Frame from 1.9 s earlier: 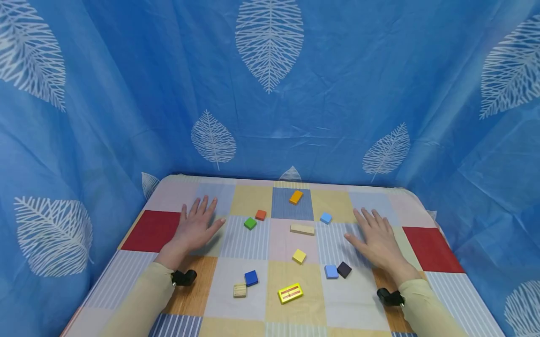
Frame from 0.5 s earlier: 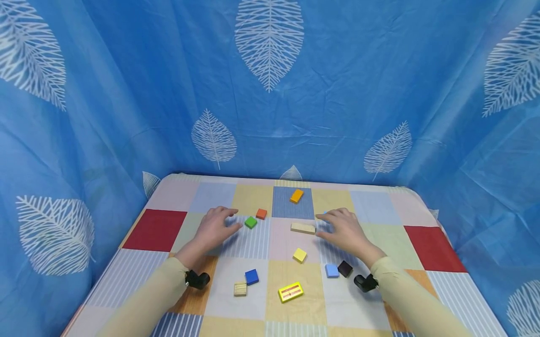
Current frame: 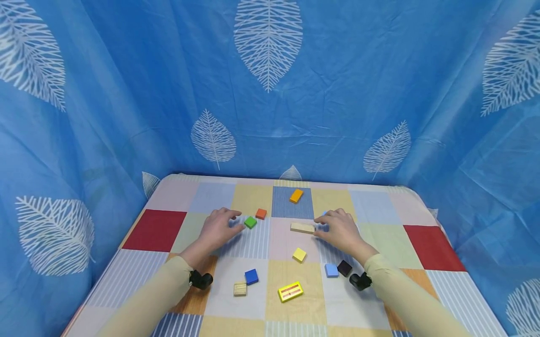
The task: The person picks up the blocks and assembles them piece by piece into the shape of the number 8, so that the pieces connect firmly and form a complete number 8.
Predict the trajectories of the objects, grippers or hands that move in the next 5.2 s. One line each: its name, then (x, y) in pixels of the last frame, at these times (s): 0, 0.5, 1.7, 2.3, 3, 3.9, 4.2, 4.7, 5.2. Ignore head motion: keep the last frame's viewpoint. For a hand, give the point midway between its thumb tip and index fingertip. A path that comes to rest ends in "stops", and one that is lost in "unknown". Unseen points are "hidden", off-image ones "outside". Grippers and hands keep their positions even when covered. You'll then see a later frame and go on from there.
long natural wood block: (302, 227) (302, 227) (301, 230) (298, 235) stops
green square block: (250, 222) (250, 222) (250, 222) (250, 222) (250, 222) (250, 222) (251, 223) (254, 225) (269, 228)
left hand: (243, 221) (245, 224) (248, 225) (248, 225) (248, 226) (248, 226) (248, 226) (251, 227) (266, 230)
right hand: (317, 230) (317, 231) (313, 234) (310, 238) stops

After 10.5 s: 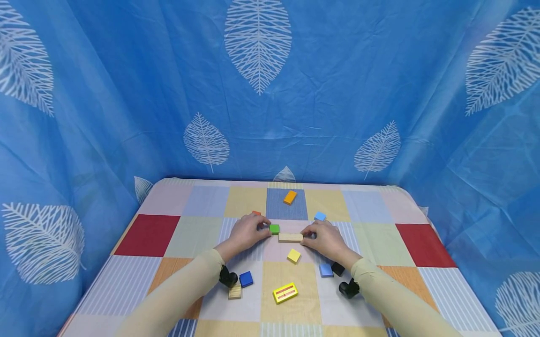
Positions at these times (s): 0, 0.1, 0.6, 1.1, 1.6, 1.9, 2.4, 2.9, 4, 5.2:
left hand: (273, 231) (273, 231) (267, 222) (259, 218) (254, 217) stops

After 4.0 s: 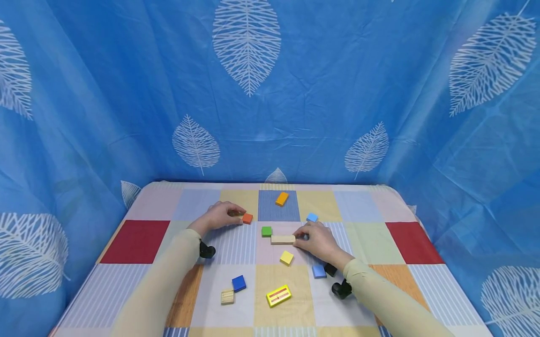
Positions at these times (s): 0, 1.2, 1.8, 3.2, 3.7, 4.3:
red-orange square block: (247, 218) (247, 219) (248, 221) (264, 248) stops
left hand: (245, 218) (245, 219) (246, 221) (263, 250) stops

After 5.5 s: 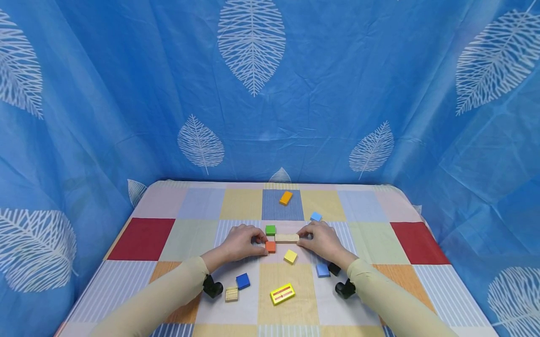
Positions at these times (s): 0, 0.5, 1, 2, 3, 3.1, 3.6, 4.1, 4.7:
right hand: (299, 240) (299, 240) (299, 240) (299, 240) (302, 237) (303, 237) (301, 242) (298, 251) (295, 260)

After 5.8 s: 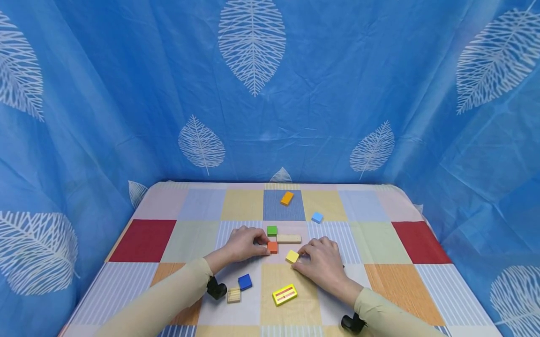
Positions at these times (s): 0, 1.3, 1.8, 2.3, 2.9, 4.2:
yellow square block: (292, 256) (292, 256) (292, 256) (299, 245) (310, 231) (305, 229)
right hand: (297, 262) (298, 263) (298, 262) (305, 250) (316, 235) (310, 231)

